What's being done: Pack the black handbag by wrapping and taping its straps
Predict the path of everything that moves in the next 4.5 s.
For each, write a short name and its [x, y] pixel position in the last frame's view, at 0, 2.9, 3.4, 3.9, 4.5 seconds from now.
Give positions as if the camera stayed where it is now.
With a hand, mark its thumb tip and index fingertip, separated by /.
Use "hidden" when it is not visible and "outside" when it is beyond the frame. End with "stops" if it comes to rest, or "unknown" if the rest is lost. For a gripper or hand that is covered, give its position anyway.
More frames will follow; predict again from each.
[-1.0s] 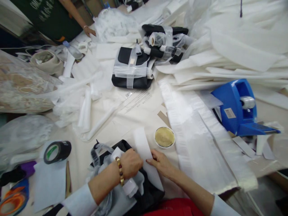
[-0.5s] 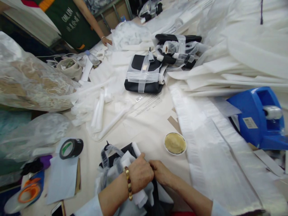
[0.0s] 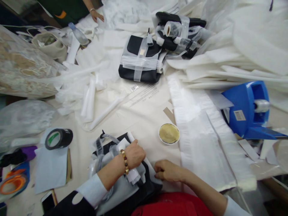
black handbag with gold clasp: [122, 177] [123, 183] [115, 165] hidden hidden
left hand: [139, 156]/[138, 160] [91, 210]/[93, 201] [64, 184]/[71, 178] [61, 186]/[62, 178] [70, 196]/[61, 191]

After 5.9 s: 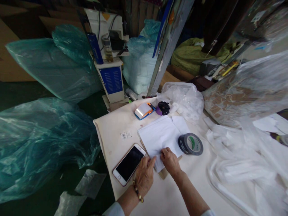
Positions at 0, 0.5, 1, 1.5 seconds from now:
right hand: [164, 153]/[161, 155] [164, 154]/[161, 155] [162, 157]/[159, 153] [170, 160]/[163, 153]

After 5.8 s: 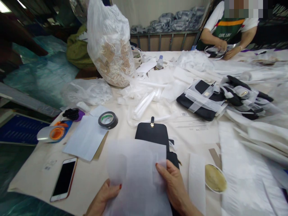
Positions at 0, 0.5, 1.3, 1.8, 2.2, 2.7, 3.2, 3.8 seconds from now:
translucent white tissue sheet: [137, 177] [149, 179] [150, 179] [150, 179] [150, 180] [148, 181] [147, 180] [147, 178]
left hand: [124, 180]/[127, 174] [128, 172]/[128, 171] [126, 170]/[138, 161] [141, 154]/[140, 154] [142, 152]/[148, 150] [147, 160]/[145, 151] [144, 161]/[140, 155] [149, 159]/[152, 152]
right hand: [158, 165]/[155, 163] [172, 163]/[174, 158] [177, 167]/[166, 157] [164, 156]/[164, 158] [162, 156]/[163, 155] [160, 156]/[162, 155] [158, 156]/[161, 159] [157, 155]/[162, 158]

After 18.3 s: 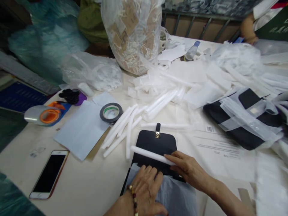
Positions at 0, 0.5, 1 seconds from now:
white foam stick: [154, 156] [147, 169] [150, 172]
left hand: outside/[162, 175] [172, 214]/[161, 180] outside/[162, 177]
right hand: [173, 166]/[163, 157] [166, 175]/[159, 181] [165, 177]/[160, 184]

